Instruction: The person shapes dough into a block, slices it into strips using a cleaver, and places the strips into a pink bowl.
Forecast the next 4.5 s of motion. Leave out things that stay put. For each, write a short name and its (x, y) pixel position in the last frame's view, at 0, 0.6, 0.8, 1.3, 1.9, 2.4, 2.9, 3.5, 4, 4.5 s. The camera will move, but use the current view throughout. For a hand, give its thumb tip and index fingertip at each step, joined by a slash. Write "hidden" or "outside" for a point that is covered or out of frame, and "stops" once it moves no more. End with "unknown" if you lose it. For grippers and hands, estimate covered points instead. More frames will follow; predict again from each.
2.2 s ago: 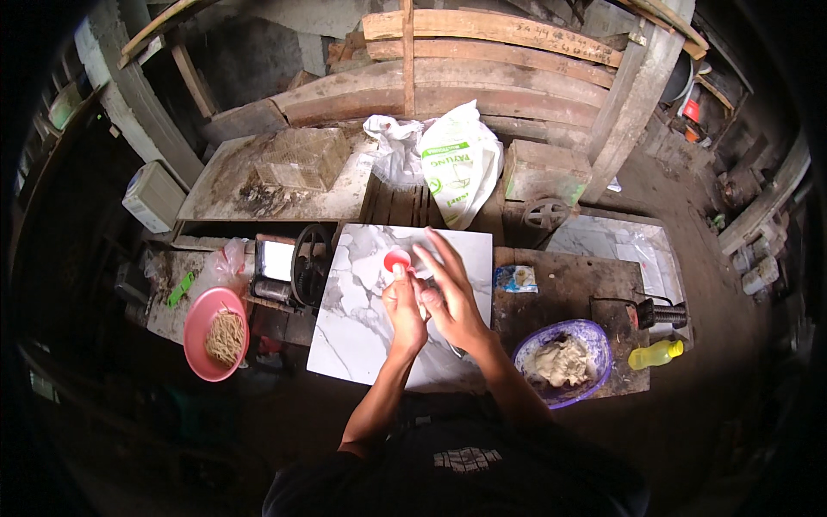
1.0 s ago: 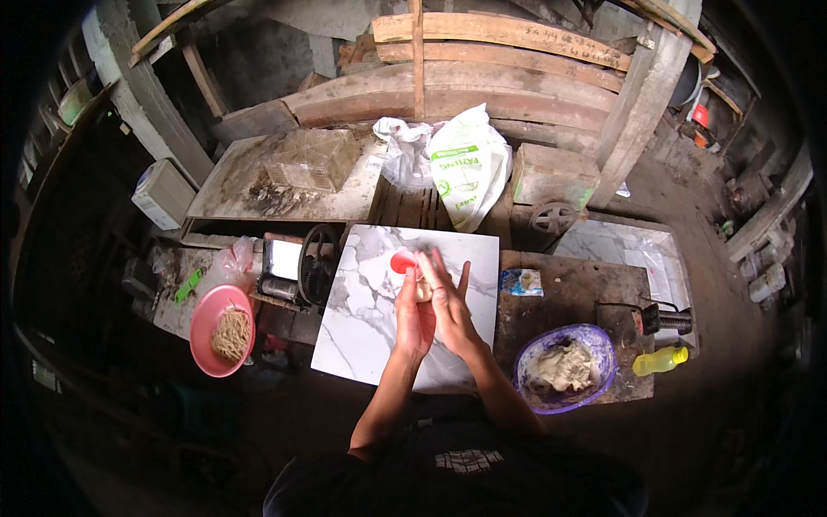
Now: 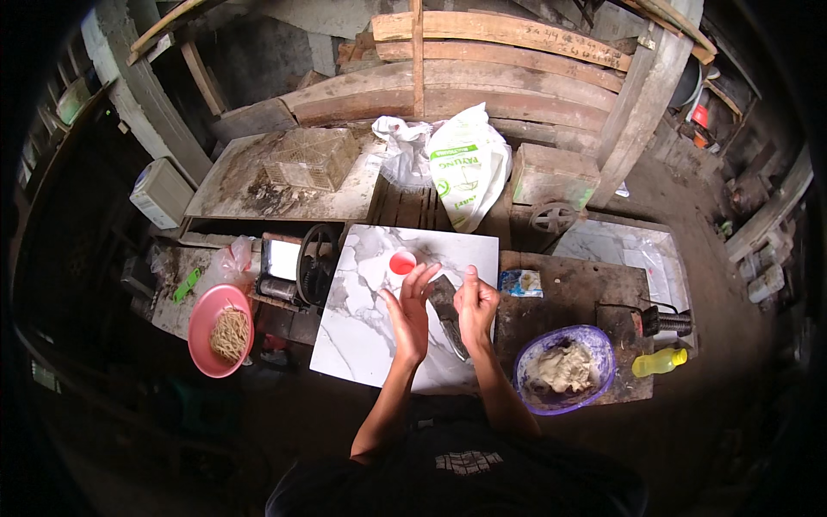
small lump of pale dough: (464, 292) (440, 298) (433, 300) (418, 293) (452, 294) (423, 293) (431, 289) (421, 297) (419, 302) (452, 291)
left hand: (384, 295)/(424, 269) (411, 277)/(436, 274) (420, 284)/(430, 301) (394, 280)/(426, 272) (458, 309)/(455, 281) (411, 291)/(426, 285) (429, 287)/(443, 282) (410, 278)/(421, 268) (387, 277)/(421, 273) (440, 299)/(444, 270)
right hand: (470, 276)/(464, 308) (431, 294)/(425, 273) (437, 293)/(433, 279) (428, 313)/(423, 285) (465, 286)/(449, 299) (433, 309)/(436, 288) (442, 303)/(444, 305) (435, 303)/(435, 290) (424, 334)/(419, 292) (446, 300)/(453, 291)

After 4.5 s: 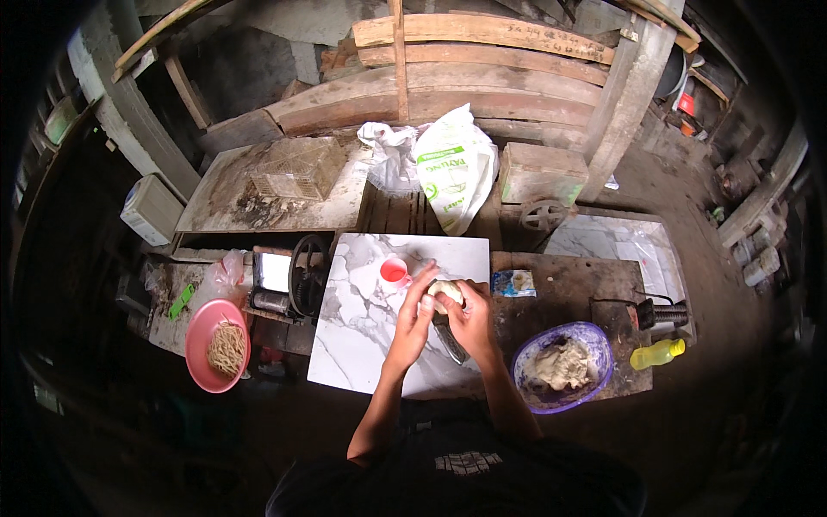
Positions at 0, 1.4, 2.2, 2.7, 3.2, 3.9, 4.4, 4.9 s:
small lump of pale dough: (445, 293) (410, 328) (396, 354) (392, 350) hidden hidden hidden hidden
left hand: (433, 302)/(435, 273) (419, 318)/(421, 306) (380, 343)/(384, 337) (372, 345)/(381, 335) (351, 344)/(365, 340) (395, 341)/(402, 337) (396, 340)/(402, 333) (395, 335)/(401, 329)
right hand: (439, 303)/(446, 294) (428, 341)/(434, 289) (405, 369)/(401, 350) (406, 351)/(405, 345) (377, 341)/(380, 318) (402, 359)/(414, 333) (403, 352)/(411, 324) (402, 342)/(408, 315)

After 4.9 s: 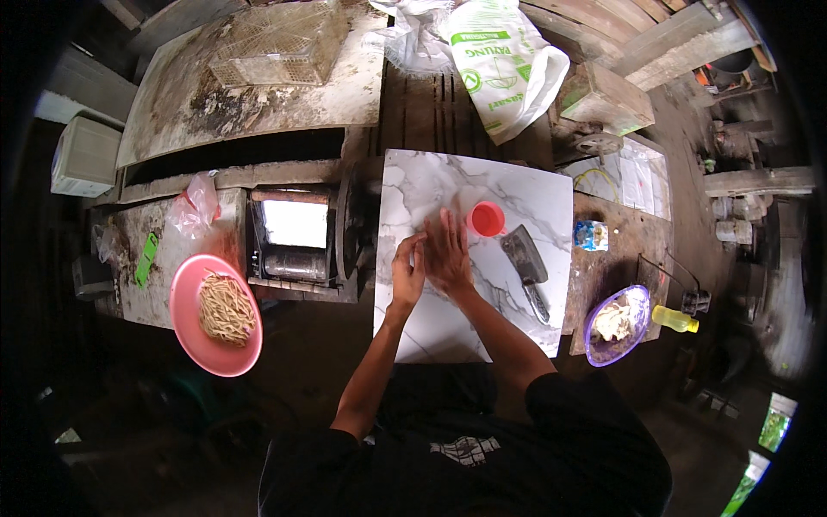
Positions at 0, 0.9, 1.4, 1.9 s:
left hand: (419, 250)/(423, 241) (410, 285)/(410, 273) (425, 272)/(419, 259) (394, 265)/(407, 257)
right hand: (422, 254)/(429, 223) (405, 243)/(399, 221) (417, 217)/(422, 192) (421, 248)/(415, 233)

